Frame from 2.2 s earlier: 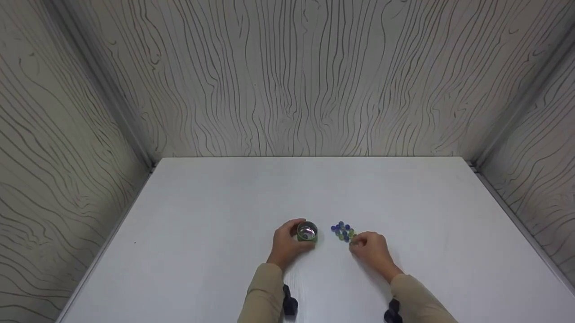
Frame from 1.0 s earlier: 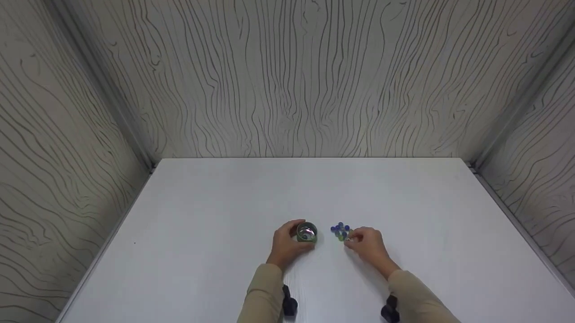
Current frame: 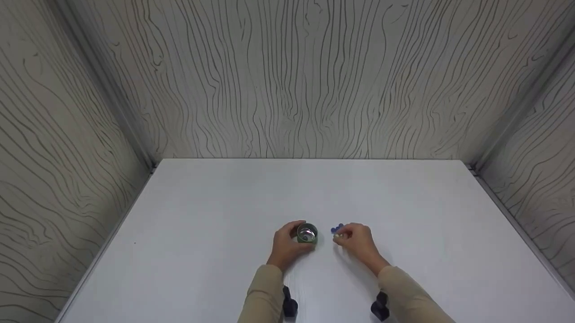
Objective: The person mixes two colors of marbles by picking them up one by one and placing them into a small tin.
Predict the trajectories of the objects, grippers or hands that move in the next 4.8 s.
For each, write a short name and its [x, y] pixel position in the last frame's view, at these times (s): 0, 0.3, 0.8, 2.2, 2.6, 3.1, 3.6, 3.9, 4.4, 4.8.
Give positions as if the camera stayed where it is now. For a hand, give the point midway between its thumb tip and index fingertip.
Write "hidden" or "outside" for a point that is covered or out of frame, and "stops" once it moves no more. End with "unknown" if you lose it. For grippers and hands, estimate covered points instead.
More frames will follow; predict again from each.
clear greenish glass marble: [335, 236] [329, 234] [323, 234] [314, 233] [313, 234] hidden hidden hidden hidden hidden
right hand: [342, 245] [335, 242] [329, 241] [320, 242] [320, 242] [319, 245] [330, 246] [340, 245] [354, 244] [362, 244]

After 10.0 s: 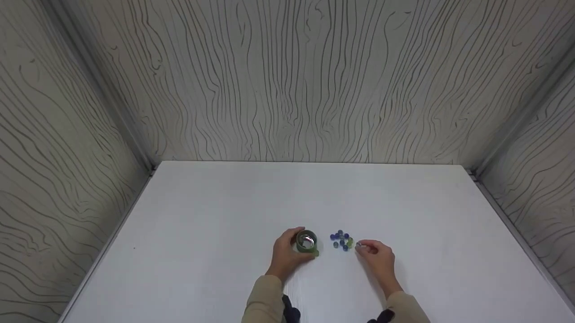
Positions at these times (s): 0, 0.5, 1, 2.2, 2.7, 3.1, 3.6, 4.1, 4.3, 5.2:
blue glass marble: [358, 245] [355, 239] [346, 238] [318, 238] [315, 239] hidden hidden hidden hidden hidden
pale blue-gray glass marble: [336, 245] [336, 248] [332, 250] [321, 257] [317, 259] [312, 263] stops
right hand: [366, 253] [363, 247] [352, 248] [324, 247] [321, 248] [323, 259] [312, 272] stops

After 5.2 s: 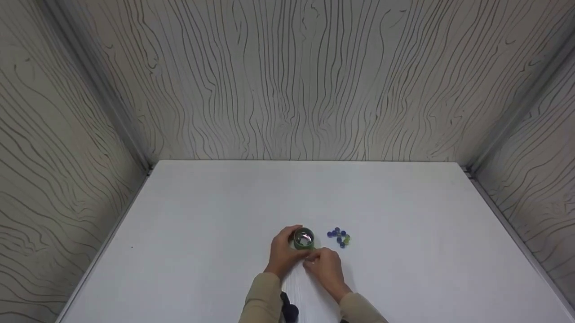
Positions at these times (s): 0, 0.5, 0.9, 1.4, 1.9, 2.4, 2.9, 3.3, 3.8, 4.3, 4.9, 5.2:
pale blue-gray glass marble: [306, 259] [309, 259] [313, 259] [315, 257] [314, 256] [314, 252] [314, 248] [313, 244] [312, 241] [311, 239] stops
right hand: [313, 269] [317, 268] [320, 267] [321, 266] [322, 264] [321, 260] [321, 257] [321, 252] [320, 250] [319, 247] stops

